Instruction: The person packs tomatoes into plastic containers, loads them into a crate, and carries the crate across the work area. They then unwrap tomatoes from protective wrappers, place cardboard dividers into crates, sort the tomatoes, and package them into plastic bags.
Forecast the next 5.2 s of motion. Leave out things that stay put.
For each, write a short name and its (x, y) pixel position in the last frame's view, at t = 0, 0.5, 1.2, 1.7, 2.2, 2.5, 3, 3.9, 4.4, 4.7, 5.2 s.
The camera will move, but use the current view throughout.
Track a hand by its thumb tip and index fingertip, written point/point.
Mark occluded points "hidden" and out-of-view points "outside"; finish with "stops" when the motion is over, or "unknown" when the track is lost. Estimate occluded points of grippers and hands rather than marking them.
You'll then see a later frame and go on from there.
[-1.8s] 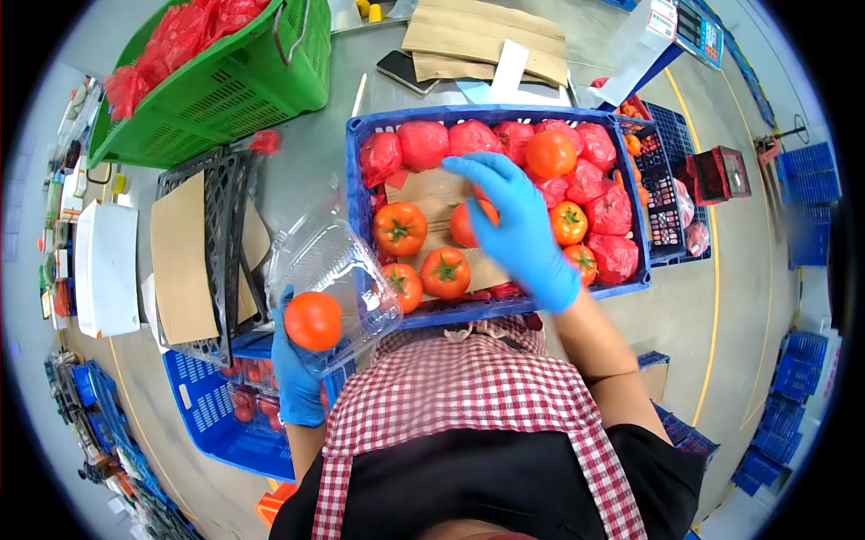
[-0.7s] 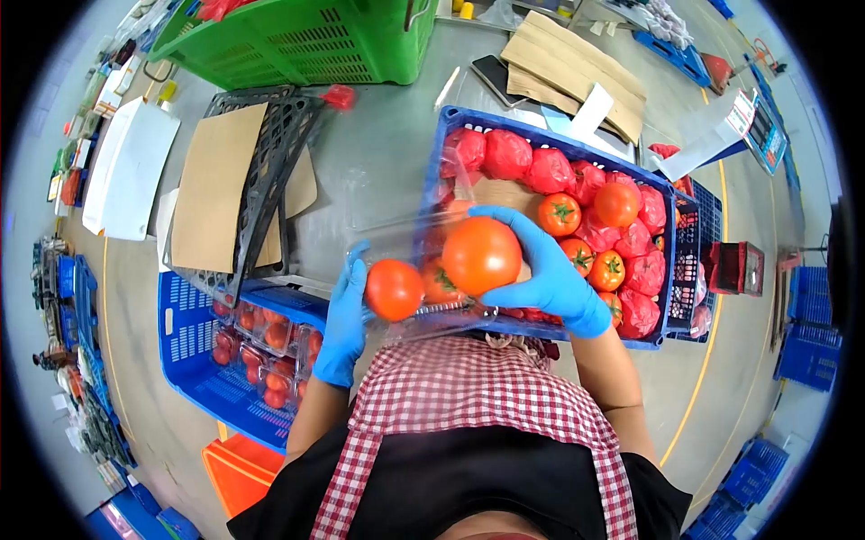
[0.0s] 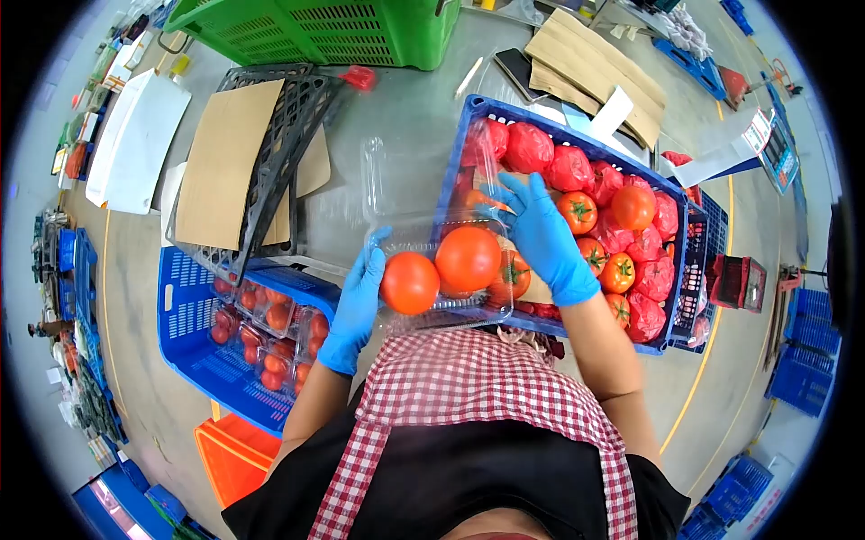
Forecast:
clear plastic clamshell container: (443, 270) (433, 282) (427, 280) (431, 275) (406, 273) (389, 267) (405, 264) (406, 278) (403, 277) (402, 276) (397, 282)
red tomato: (409, 283) (404, 296) (399, 293) (401, 286) (381, 291) (365, 291) (379, 292) (378, 300) (377, 300) (376, 299) (368, 299)
large red tomato: (468, 259) (462, 266) (453, 264) (458, 258) (430, 252) (406, 245) (419, 248) (416, 257) (415, 258) (414, 258) (408, 263)
left hand: (377, 251)/(385, 235) (377, 301)/(366, 275) (381, 335)/(370, 300) (377, 322)/(380, 317) (361, 324)/(366, 305) (347, 328)/(351, 305) (357, 324)/(366, 298) (356, 327)/(368, 301) (353, 327)/(365, 302) (352, 326)/(363, 302) (348, 329)/(357, 299)
right hand: (532, 176)/(495, 181) (493, 284)/(513, 218) (500, 314)/(495, 271) (502, 303)/(494, 313) (466, 314)/(460, 314) (452, 325)/(434, 321) (452, 326)/(428, 327) (449, 344)/(431, 353) (448, 343)/(427, 350) (448, 341)/(427, 350) (452, 343)/(434, 356)

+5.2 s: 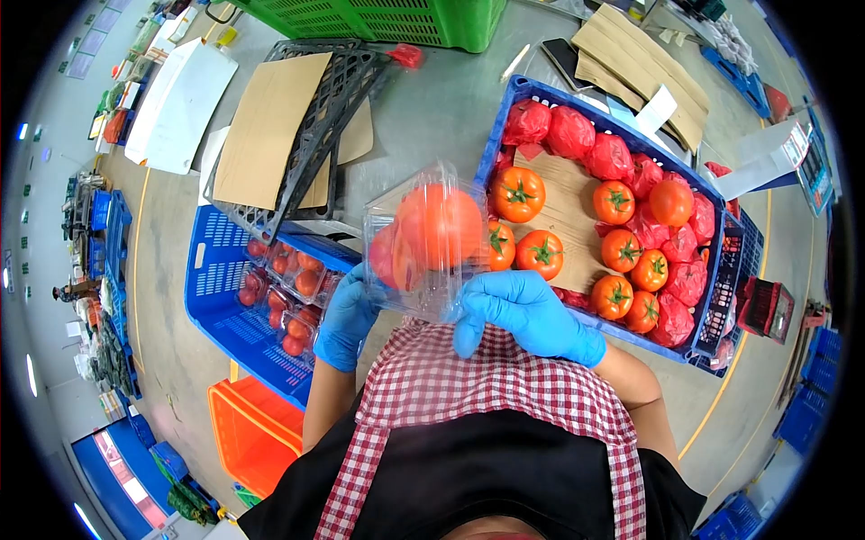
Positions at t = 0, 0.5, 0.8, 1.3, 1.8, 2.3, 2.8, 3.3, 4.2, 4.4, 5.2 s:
clear plastic clamshell container: (426, 243) (420, 248) (418, 249) (412, 257) (395, 241) (419, 241) (268, 329) (268, 321) (292, 318) stops
red tomato: (395, 256) (390, 258) (389, 257) (384, 260) (367, 252) (379, 259) (269, 344) (265, 333) (289, 331) stops
large red tomato: (439, 227) (434, 231) (433, 231) (432, 243) (428, 231) (405, 243) (255, 321) (265, 309) (279, 346) stops
left hand: (372, 290)/(385, 261) (365, 285)/(374, 260) (363, 287)/(374, 257) (357, 286)/(364, 256) (350, 284)/(343, 252) (326, 307)/(328, 293) (270, 359)/(266, 361) (256, 345)/(257, 345) (353, 430)/(349, 426) (322, 451)/(318, 448) (252, 451)/(252, 448)

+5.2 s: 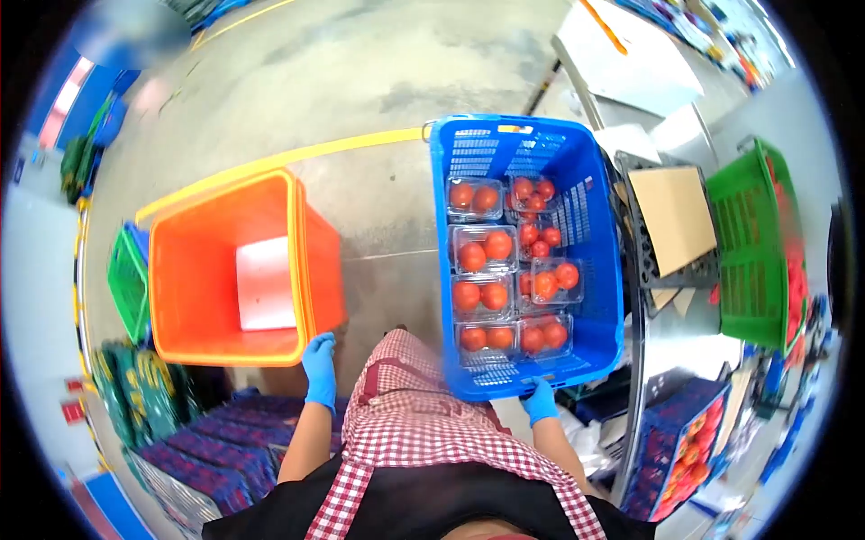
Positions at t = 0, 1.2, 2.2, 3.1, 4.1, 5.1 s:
bright blue plastic basket: (524, 256) (522, 240) (423, 55) (448, 7) (583, 14) (634, 55)
left hand: (327, 337)/(329, 332) (509, 132)/(499, 133) (366, 5)/(359, 5) outside outside (633, 21)/(632, 20)
right hand: (531, 375)/(529, 372) (531, 378)/(530, 378) (494, 103)/(498, 104) (522, 11)/(523, 13) (622, 48)/(623, 51) (640, 81)/(638, 84)

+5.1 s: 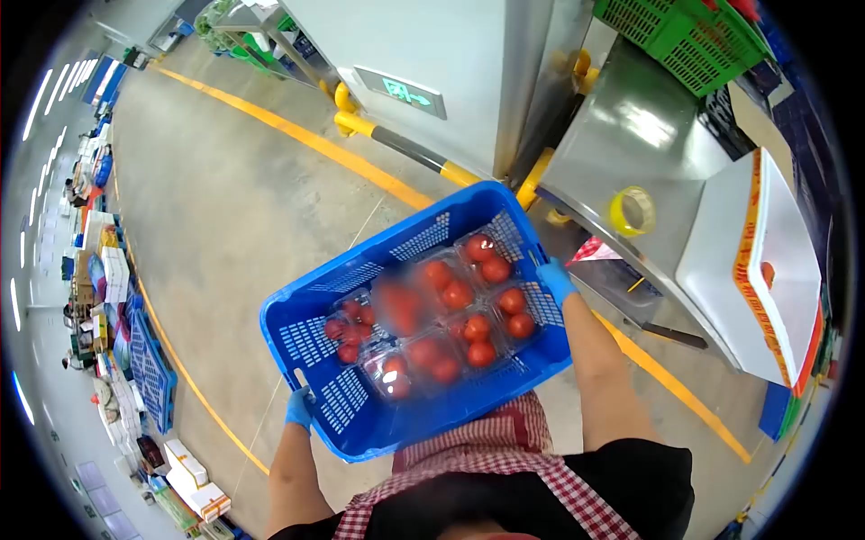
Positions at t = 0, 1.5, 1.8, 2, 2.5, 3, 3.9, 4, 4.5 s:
bright blue plastic basket: (419, 320) (439, 260) (439, 260) (439, 260) (439, 260) (439, 260) hidden hidden hidden
left hand: (307, 385)/(308, 388) (408, 318)/(404, 305) (388, 369)/(389, 363) (365, 370)/(364, 366) (683, 410)/(679, 405) (782, 388)/(776, 385) (825, 242)/(821, 237) unknown
right hand: (539, 266)/(537, 264) (510, 356)/(527, 353) (492, 502)/(489, 503) (509, 514)/(509, 510) (605, 495)/(605, 492) (734, 425)/(730, 426) (795, 295)/(793, 297) (801, 277)/(799, 278) (808, 182)/(807, 182)

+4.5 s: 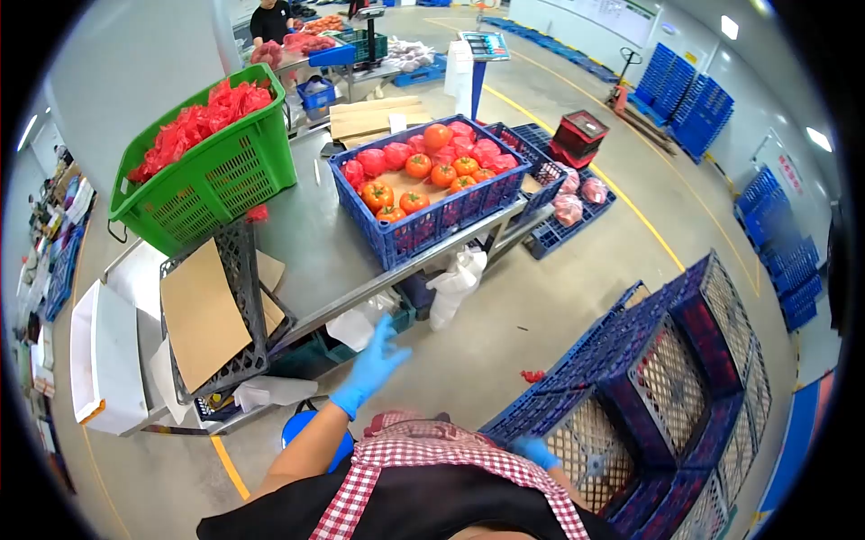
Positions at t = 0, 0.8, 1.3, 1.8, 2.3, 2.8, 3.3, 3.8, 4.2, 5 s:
smooth orange-red tomato: (437, 136) (437, 128) (522, 108) (497, 168) (505, 156) (505, 156) (505, 156) (505, 156) (505, 156) hidden
tomato with green stem: (377, 196) (377, 196) (377, 196) (377, 196) (389, 206) (398, 198) (411, 209) (458, 114) (507, 130) hidden
tomato with green stem: (414, 201) (414, 201) (420, 196) (428, 191) (429, 192) (427, 176) (427, 178) (492, 93) (516, 135) hidden
small orange-red tomato: hidden hidden (492, 149) (492, 149) (495, 147) (498, 160) (515, 121) (515, 121) hidden hidden
left hand: (406, 353)/(386, 317) (423, 202)/(406, 193) (435, 194)/(407, 198) (444, 192)/(416, 193) (444, 194)/(418, 193) (437, 173)/(419, 180) (432, 171)/(415, 180) (505, 100)/(482, 93) (512, 113)/(503, 98) (457, 163)/(424, 156)
right hand: (512, 447)/(512, 446) (437, 140)/(431, 120) (522, 110)/(516, 113) (501, 177)/(497, 185) (497, 153)/(498, 146) (498, 165)/(496, 162) (496, 138)/(492, 138) (494, 97)/(475, 104) (518, 126)/(508, 126) (489, 117)/(484, 115)

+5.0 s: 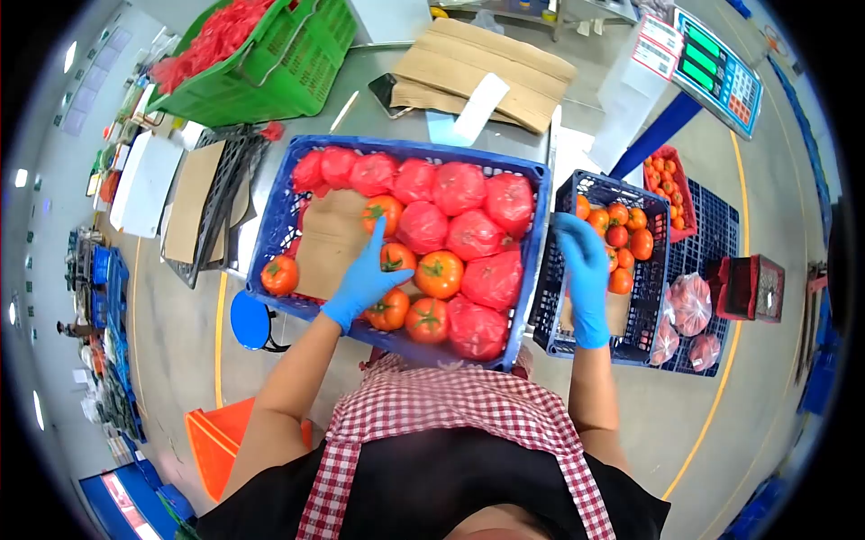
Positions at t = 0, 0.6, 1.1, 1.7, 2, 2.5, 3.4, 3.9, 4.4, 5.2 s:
bunch of red plastic wrappers: (422, 227) (402, 230) (373, 218) (362, 222) (344, 238) (339, 189) (286, 183) (303, 199) (301, 181) (287, 232)
bunch of red plastic wrappers: (474, 234) (454, 229) (464, 229) (449, 233) (397, 186) (417, 191) (450, 202) (552, 211) (531, 156) (524, 230)
ripe red tomato: (422, 227) (398, 240) (379, 252) (392, 257) stops
ripe red tomato: (373, 174) (373, 174) (373, 174) (364, 208) (359, 228) stops
ripe red tomato: (415, 182) (415, 182) (415, 182) (415, 182) (387, 199) (373, 201) (384, 208) stops
left hand: (411, 273)/(383, 221) (409, 258)/(418, 220) (364, 180)/(369, 172) (367, 226)/(371, 182) (342, 217)/(346, 202) (343, 189)/(344, 172) (319, 167)/(324, 157) (320, 174)/(310, 166) (295, 136)/(296, 131) (290, 202)/(296, 183)
right hand: (563, 238)/(563, 220) (437, 248)/(467, 215) (481, 198)/(485, 189) (431, 215)/(430, 169) (419, 173)/(421, 167) (363, 196)/(364, 178) (472, 193)/(473, 175) (483, 202)/(496, 173) (550, 135)/(550, 129) (514, 210)/(517, 195)

